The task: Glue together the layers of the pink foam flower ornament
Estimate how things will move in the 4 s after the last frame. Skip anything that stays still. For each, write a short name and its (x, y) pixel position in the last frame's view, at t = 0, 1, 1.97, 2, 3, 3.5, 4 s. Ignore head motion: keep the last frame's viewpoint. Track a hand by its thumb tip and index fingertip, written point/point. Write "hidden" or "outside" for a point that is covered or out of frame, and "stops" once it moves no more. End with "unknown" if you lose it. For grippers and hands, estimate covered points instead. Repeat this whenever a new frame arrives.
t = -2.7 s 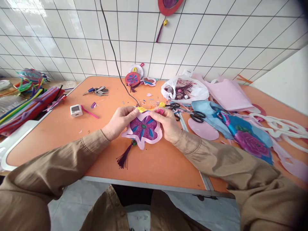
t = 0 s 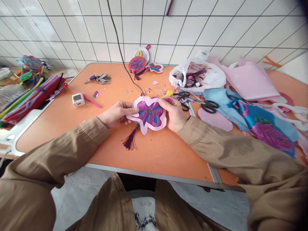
pink foam flower ornament with purple tassel: (149, 114) (148, 114) (139, 114) (139, 115) (135, 123) (135, 126) (135, 129)
left hand: (143, 111)/(136, 116) (137, 97)/(140, 112) (132, 93)/(139, 106) (133, 95)/(139, 105) (140, 106)/(139, 110) (143, 111)/(142, 112) (145, 118)/(136, 120)
right hand: (158, 98)/(161, 103) (156, 100)/(159, 105) (149, 105)/(158, 113) (149, 106)/(158, 114) (149, 118)/(148, 115) (148, 114)/(148, 117) (151, 117)/(148, 120)

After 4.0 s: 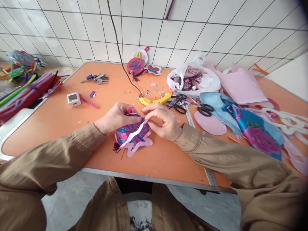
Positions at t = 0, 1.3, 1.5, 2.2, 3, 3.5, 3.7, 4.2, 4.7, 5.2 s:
left hand: (144, 121)/(134, 122) (137, 115)/(144, 100) (137, 114)/(143, 102) (141, 113)/(140, 116) (139, 120)/(138, 126) (136, 122)/(136, 126) (135, 121)/(135, 125) (140, 123)/(136, 126) (138, 122)/(137, 125) (136, 120)/(129, 123)
right hand: (149, 120)/(147, 123) (145, 121)/(143, 124) (144, 121)/(142, 125) (154, 116)/(154, 118) (145, 120)/(149, 125) (144, 124)/(149, 130) (143, 123)/(149, 129) (143, 123)/(147, 129) (143, 124)/(146, 129) (147, 116)/(148, 127)

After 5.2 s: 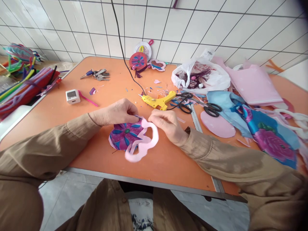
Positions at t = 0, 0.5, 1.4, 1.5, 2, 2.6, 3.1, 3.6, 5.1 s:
pink foam flower ornament with purple tassel: (129, 135) (127, 137) (128, 137) (128, 138) (128, 138) (130, 135) (129, 135) (134, 133) (136, 143)
right hand: (150, 116)/(150, 127) (144, 121)/(144, 123) (144, 123)/(144, 124) (146, 123)/(145, 126) (147, 121)/(145, 126) (147, 120)/(147, 122) (149, 128)/(149, 128) (144, 121)/(150, 122) (146, 124)/(145, 128)

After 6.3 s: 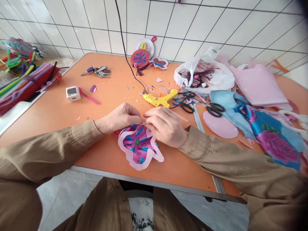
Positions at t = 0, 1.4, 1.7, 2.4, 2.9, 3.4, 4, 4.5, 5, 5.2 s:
pink foam flower ornament with purple tassel: (138, 144) (140, 137) (141, 135) (141, 127) (143, 126) (144, 118) (148, 106) stops
left hand: (143, 122)/(132, 126) (148, 117)/(133, 123) (147, 120)/(133, 123) (144, 112)/(139, 110) (145, 113)/(143, 98) (145, 107)/(137, 113) (146, 109)/(141, 116) (146, 113)/(141, 117) (145, 113)/(136, 116) (139, 100)/(138, 110)
right hand: (145, 122)/(147, 125) (145, 118)/(153, 124) (147, 115)/(153, 122) (153, 108)/(155, 114) (149, 110)/(154, 118) (154, 106)/(155, 113) (158, 102)/(161, 106) (156, 105)/(160, 95) (156, 104)/(158, 112) (158, 102)/(159, 111)

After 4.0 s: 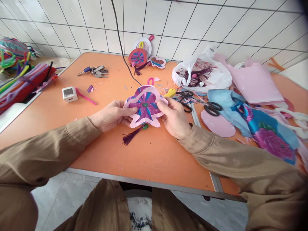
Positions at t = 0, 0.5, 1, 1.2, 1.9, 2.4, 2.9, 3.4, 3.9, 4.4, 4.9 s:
pink foam flower ornament with purple tassel: (146, 107) (145, 111) (144, 110) (145, 109) (145, 109) (144, 108) (147, 110) (147, 113) (148, 114) stops
left hand: (143, 109)/(139, 116) (144, 113)/(139, 117) (142, 114)/(134, 117) (136, 101)/(136, 111) (139, 98)/(132, 115) (141, 96)/(133, 115) (145, 108)/(139, 115) (146, 118)/(140, 119) (145, 119)/(138, 119) (143, 111)/(141, 114) (142, 101)/(137, 114)
right hand: (155, 102)/(159, 106) (153, 105)/(158, 95) (153, 104)/(156, 112) (155, 102)/(157, 111) (149, 111)/(148, 91) (140, 114)/(144, 119) (142, 107)/(148, 115) (142, 105)/(148, 114) (144, 101)/(142, 102) (145, 99)/(148, 106) (147, 97)/(146, 102)

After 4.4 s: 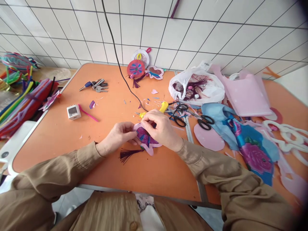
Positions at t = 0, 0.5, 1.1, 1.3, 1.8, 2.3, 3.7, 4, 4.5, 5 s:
pink foam flower ornament with purple tassel: (147, 136) (147, 136) (148, 136) (146, 136) (148, 134) (147, 134) (140, 131) (137, 128) (132, 123) (134, 125)
left hand: (142, 133)/(139, 134) (140, 125)/(136, 134) (142, 125)/(136, 134) (141, 125)/(134, 135) (140, 122)/(137, 133) (128, 111)/(136, 131) (138, 116)/(130, 127) (133, 113)/(127, 124) (126, 109)/(122, 120) (129, 111)/(123, 122)
right hand: (143, 121)/(146, 127) (144, 119)/(144, 123) (145, 119)/(147, 124) (144, 120)/(146, 125) (145, 118)/(147, 123) (146, 118)/(147, 123) (144, 119)/(151, 126) (145, 117)/(157, 126) (139, 134)/(142, 134) (140, 133)/(139, 128)

